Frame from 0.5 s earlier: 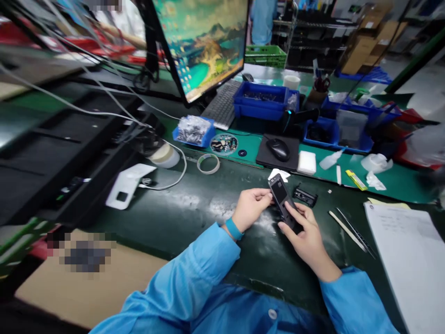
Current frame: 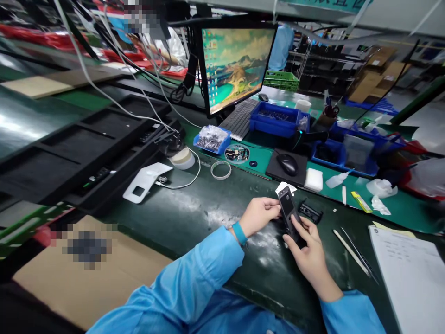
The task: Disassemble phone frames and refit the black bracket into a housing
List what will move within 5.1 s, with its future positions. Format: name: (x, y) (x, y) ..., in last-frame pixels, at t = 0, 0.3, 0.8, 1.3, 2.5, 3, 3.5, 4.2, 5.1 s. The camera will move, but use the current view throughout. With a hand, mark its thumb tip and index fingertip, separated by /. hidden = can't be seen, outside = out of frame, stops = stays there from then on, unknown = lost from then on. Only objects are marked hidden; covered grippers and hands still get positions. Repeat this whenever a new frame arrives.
black phone frame: (291, 217) (292, 216) (294, 214) (293, 213) (299, 212) (295, 208) (288, 210) (285, 218) (295, 219)
left hand: (286, 209)/(281, 209) (285, 207)/(279, 208) (290, 207)/(282, 207) (293, 214)/(280, 210) (248, 148)/(248, 148) (279, 199)/(276, 202) (286, 202)/(277, 210) (275, 195)/(270, 202) unknown
right hand: (285, 233)/(287, 217) (286, 230)/(288, 215) (288, 229)/(291, 213) (286, 229)/(290, 213) (293, 226)/(295, 210) (313, 225)/(292, 217) (305, 221)/(281, 219) (294, 229)/(284, 224) (300, 226)/(289, 222)

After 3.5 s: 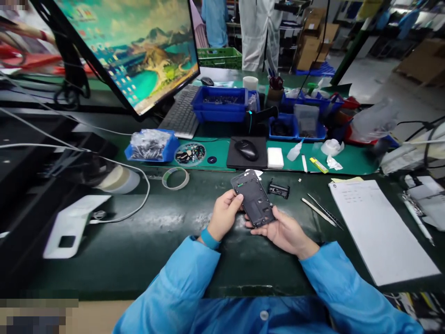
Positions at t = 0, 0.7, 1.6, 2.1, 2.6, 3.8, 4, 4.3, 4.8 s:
black phone frame: (253, 199) (254, 206) (262, 205) (268, 199) (288, 183) (264, 202) stops
left hand: (247, 192)/(243, 202) (239, 187)/(237, 196) unknown
right hand: (270, 204)/(251, 209) (262, 216)/(256, 212) (266, 211)/(259, 209) (273, 207)/(269, 205) (293, 194)/(286, 188) (272, 210)/(266, 208) (280, 199)/(276, 191) (278, 198)/(273, 195) (274, 203)/(271, 202)

